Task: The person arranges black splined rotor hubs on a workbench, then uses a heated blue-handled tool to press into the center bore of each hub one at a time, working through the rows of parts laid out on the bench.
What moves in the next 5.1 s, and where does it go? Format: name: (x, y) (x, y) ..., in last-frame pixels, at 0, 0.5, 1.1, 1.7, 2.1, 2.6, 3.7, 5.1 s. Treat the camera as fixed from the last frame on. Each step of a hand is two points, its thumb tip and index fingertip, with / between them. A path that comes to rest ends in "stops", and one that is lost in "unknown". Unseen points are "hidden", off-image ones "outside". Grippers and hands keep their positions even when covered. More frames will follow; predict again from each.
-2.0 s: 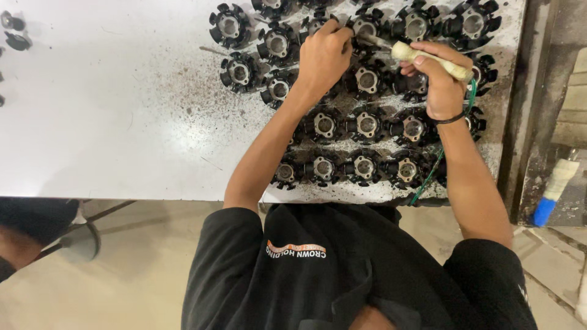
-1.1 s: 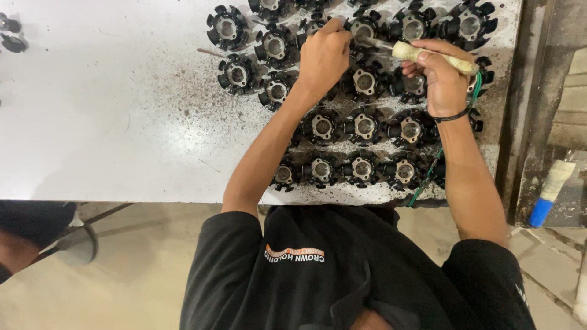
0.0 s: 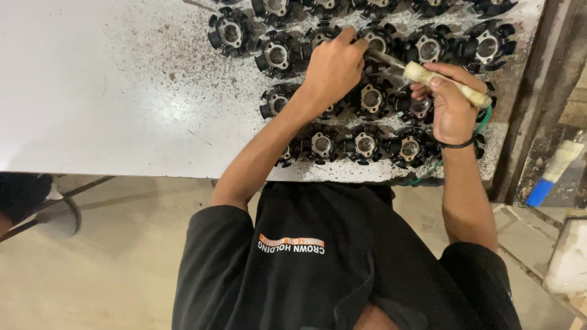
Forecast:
soldering iron with cream taped handle: (427, 78) (430, 78) (428, 79) (458, 91) (415, 137) (416, 135) (416, 139) (406, 188)
left hand: (357, 58)/(360, 51) (355, 55)/(360, 51) (356, 56)/(360, 47) (338, 63)/(340, 59) (349, 109)/(356, 100) (352, 115)/(357, 103) (354, 105)/(358, 97) (345, 162)/(351, 150)
right hand: (437, 81)/(428, 67) (440, 80)/(432, 68) (439, 81)/(430, 68) (462, 99)/(457, 82) (424, 143)/(419, 128) (426, 142)/(419, 127) (429, 146)/(424, 130) (417, 197)/(410, 179)

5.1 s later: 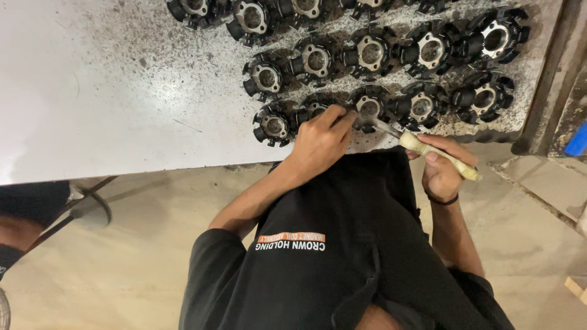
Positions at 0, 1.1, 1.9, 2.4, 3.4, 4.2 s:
soldering iron with cream taped handle: (421, 148) (481, 136) (451, 155) (448, 159) (505, 129) (467, 105)
left hand: (349, 127)/(354, 114) (341, 126)/(356, 110) (387, 124)/(397, 114) (386, 126)/(396, 113) (386, 101)/(404, 86) (391, 74)/(402, 58)
right hand: (434, 156)/(425, 137) (497, 147)/(487, 129) (466, 165)/(456, 150) (463, 171)/(456, 152) (521, 141)/(518, 122) (483, 116)/(476, 97)

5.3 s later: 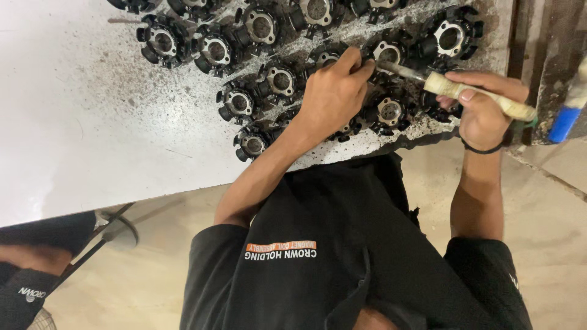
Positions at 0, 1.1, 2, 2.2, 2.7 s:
soldering iron with cream taped handle: (451, 89) (468, 91) (436, 37) stops
left hand: (364, 78)/(370, 66) (365, 70)/(371, 60) (350, 8)/outside stops
right hand: (469, 93)/(453, 80) (490, 90)/(477, 74) (449, 41)/(441, 23) (451, 39)/(442, 22) (446, 44)/(439, 26)

